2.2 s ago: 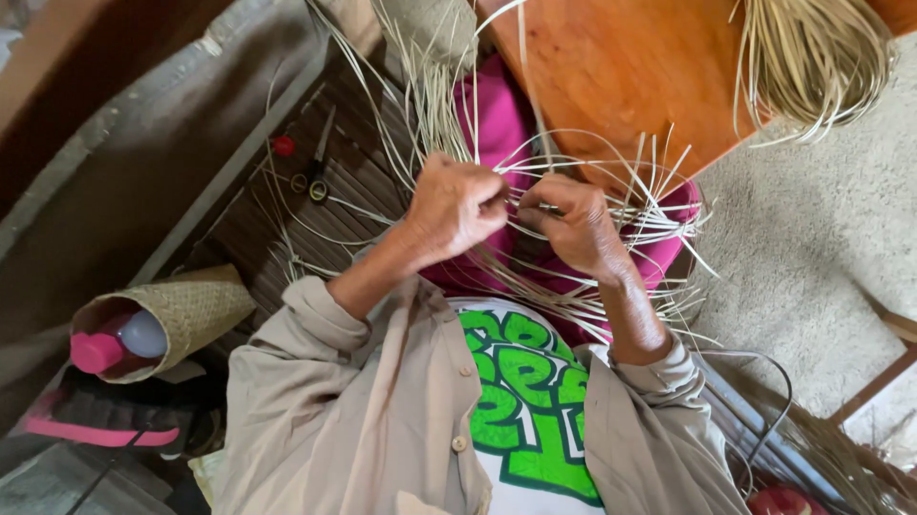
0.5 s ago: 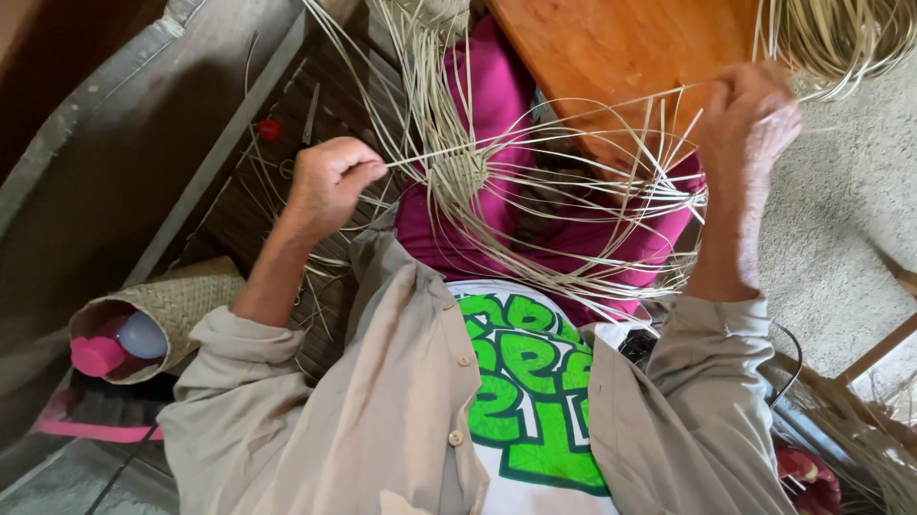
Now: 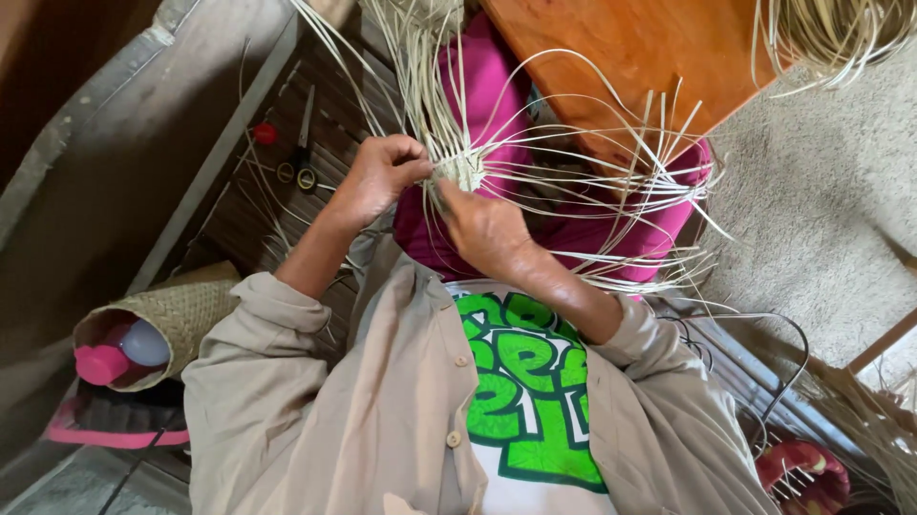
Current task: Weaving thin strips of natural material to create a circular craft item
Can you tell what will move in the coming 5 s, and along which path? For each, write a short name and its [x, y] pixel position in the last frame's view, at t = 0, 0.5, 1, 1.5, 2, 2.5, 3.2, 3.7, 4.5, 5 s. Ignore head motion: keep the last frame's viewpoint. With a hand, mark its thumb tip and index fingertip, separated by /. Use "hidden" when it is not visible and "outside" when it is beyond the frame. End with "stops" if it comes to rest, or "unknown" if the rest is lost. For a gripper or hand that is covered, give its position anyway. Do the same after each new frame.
round woven straw piece with loose strands: [458, 170] [465, 172] [474, 175] [465, 178] [447, 179] [427, 190] [429, 190] [433, 196] [430, 196] [446, 194]
left hand: [432, 165]/[431, 161] [436, 165]/[437, 161] [450, 170]/[451, 171] [438, 178]/[438, 176] [432, 176]/[431, 175] [429, 176]/[428, 172] [434, 177]/[428, 173] [435, 180]/[438, 179] [429, 173]/[430, 179] [437, 183]/[442, 176]
right hand: [444, 214]/[436, 183] [438, 240]/[437, 190] [446, 244]/[459, 187] [509, 201]/[531, 160] [492, 159]/[483, 104] [427, 175]/[429, 177] [428, 168]/[419, 167] [426, 171]/[421, 168] [431, 182]/[432, 180] [440, 171]/[438, 162]

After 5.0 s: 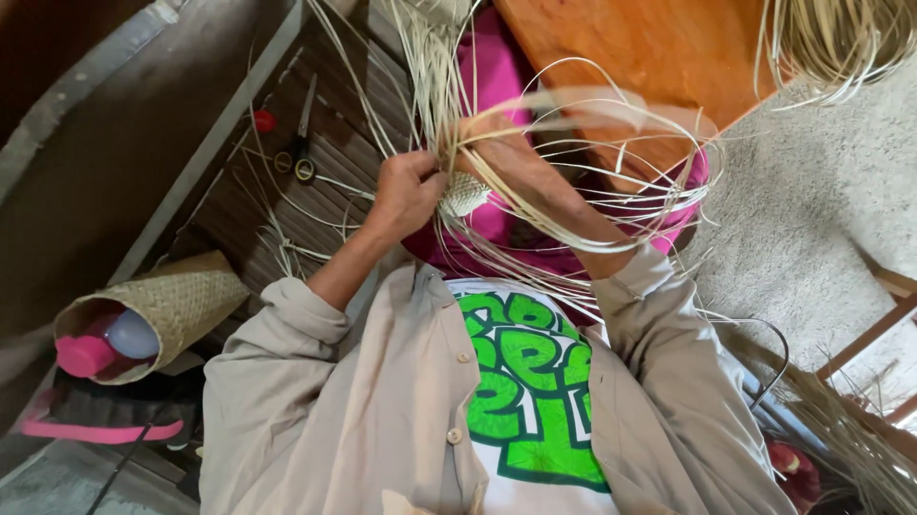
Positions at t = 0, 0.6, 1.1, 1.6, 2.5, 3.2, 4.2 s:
left hand: [443, 179]/[448, 172] [448, 183]/[450, 179] [446, 182]/[448, 180] [439, 178]/[444, 178] [454, 193]/[461, 190] [462, 174]/[457, 174] [344, 43]/[349, 51]
right hand: [446, 166]/[444, 158] [451, 162]/[452, 159] [457, 165]/[450, 173] [466, 178]/[451, 177] [463, 177]/[458, 172] [646, 183]/[638, 188] [475, 238]/[489, 240]

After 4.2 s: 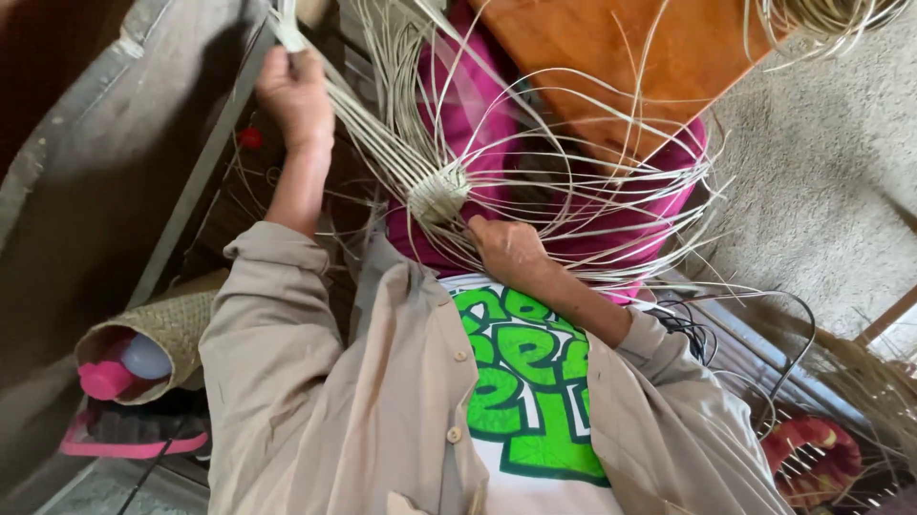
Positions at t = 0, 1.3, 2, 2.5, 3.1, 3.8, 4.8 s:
thin pale straw strip: hidden hidden hidden hidden [548, 46] [506, 131] [386, 52]
left hand: [311, 52]/[318, 60] [358, 124]/[372, 150] [366, 117]/[380, 142] [364, 120]/[374, 145] [539, 181]/[544, 174] [418, 113]/[396, 112] [509, 156]/[497, 162]
right hand: [466, 234]/[481, 235] [745, 105]/[742, 96] [770, 74]/[789, 67] [804, 101]/[817, 92] [561, 190]/[556, 186] [608, 148]/[601, 148] [516, 155]/[511, 152]

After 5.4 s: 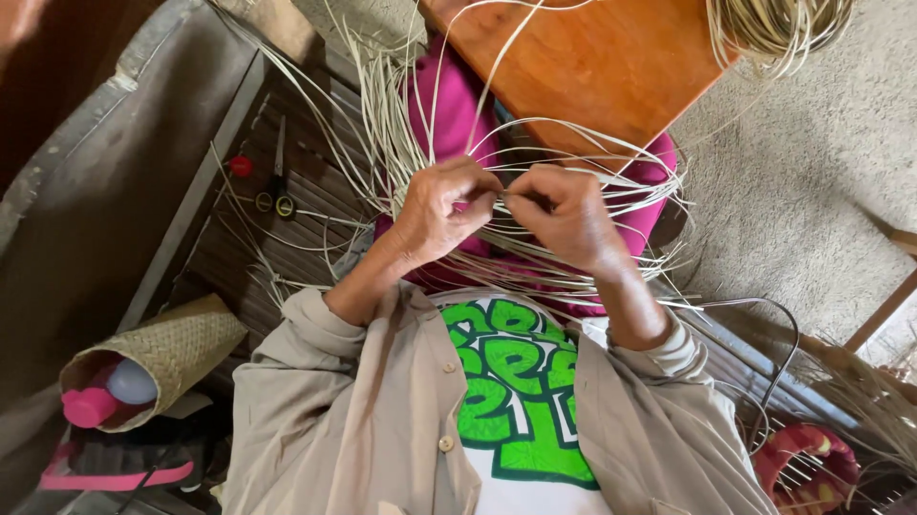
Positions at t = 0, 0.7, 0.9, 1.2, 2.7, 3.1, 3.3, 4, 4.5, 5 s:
round woven straw piece with loose strands: [437, 212] [437, 212] [437, 212] [437, 212] [437, 212] [437, 212] [437, 212] [422, 202] stops
thin pale straw strip: [494, 72] [566, 165] [545, 159] [526, 221] [549, 130] [513, 127] [532, 117] [582, 79] [579, 77] [580, 68]
left hand: [490, 192]/[502, 187] [305, 145]/[320, 151] [219, 133]/[227, 128] [456, 241]/[479, 223] [484, 183]/[475, 177] [384, 165]/[378, 172] [375, 175]/[371, 177] [401, 188]/[398, 189] stops
right hand: [508, 197]/[509, 201] [855, 199]/[862, 222] [906, 202]/[904, 226] [545, 247]/[544, 254] [481, 177]/[477, 174] [664, 94]/[657, 104] [620, 119]/[618, 112] [444, 237]/[445, 229] [400, 190]/[392, 182] [392, 184]/[394, 185]

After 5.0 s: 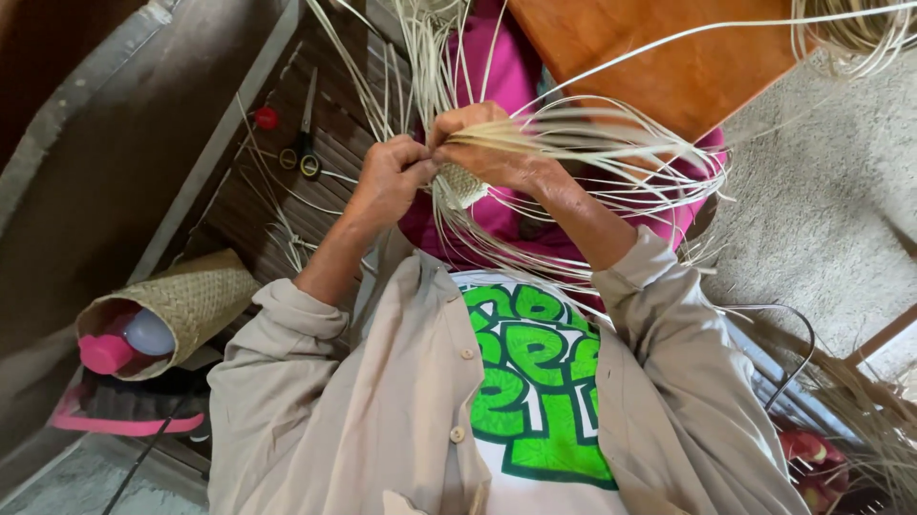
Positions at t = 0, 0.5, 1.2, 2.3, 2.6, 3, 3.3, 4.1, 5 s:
thin pale straw strip: [645, 49] [648, 56] [661, 71] [678, 89] [677, 87] [680, 86] [679, 83] [693, 81] [720, 71]
left hand: [435, 168]/[435, 162] [441, 171]/[444, 164] [443, 168]/[445, 162] [449, 177]/[448, 177] [451, 171]/[452, 168] [454, 171]/[452, 170] [456, 177]/[454, 179] [457, 179]/[455, 176] [482, 168]/[471, 160]
right hand: [429, 157]/[432, 158] [436, 159]/[435, 159] [443, 155]/[439, 148] [448, 152]/[447, 155] [455, 148]/[449, 147] [459, 151]/[463, 167] [452, 159]/[460, 169] [457, 167]/[461, 170] [727, 156]/[854, 151]

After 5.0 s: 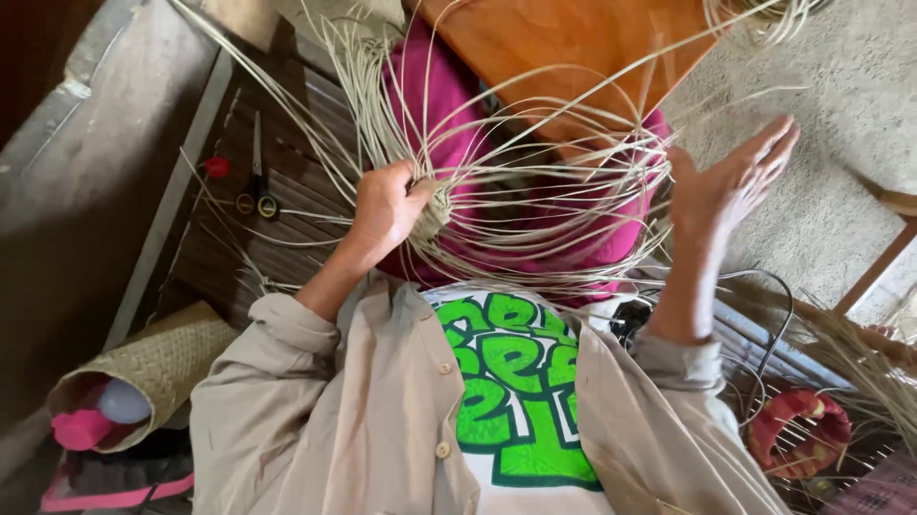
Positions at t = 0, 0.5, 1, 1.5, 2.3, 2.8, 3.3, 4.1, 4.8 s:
thin pale straw strip: hidden hidden hidden hidden hidden hidden [740, 51] [509, 61] [475, 145]
left hand: [436, 185]/[424, 180] [417, 166]/[409, 175] [407, 163]/[361, 145] [349, 105]/[296, 29] [410, 183]/[399, 196] [369, 155]/[365, 178] [367, 153]/[367, 174] [520, 181]/[514, 167] [347, 151]/[327, 146]
right hand: [668, 139]/[782, 118] [452, 238]/[452, 236] [450, 240]/[451, 246] [466, 270]/[484, 271] [572, 230]/[569, 208] [783, 58]/[784, 50] [761, 60]/[772, 59] [528, 183]/[524, 176] [627, 133]/[624, 131]

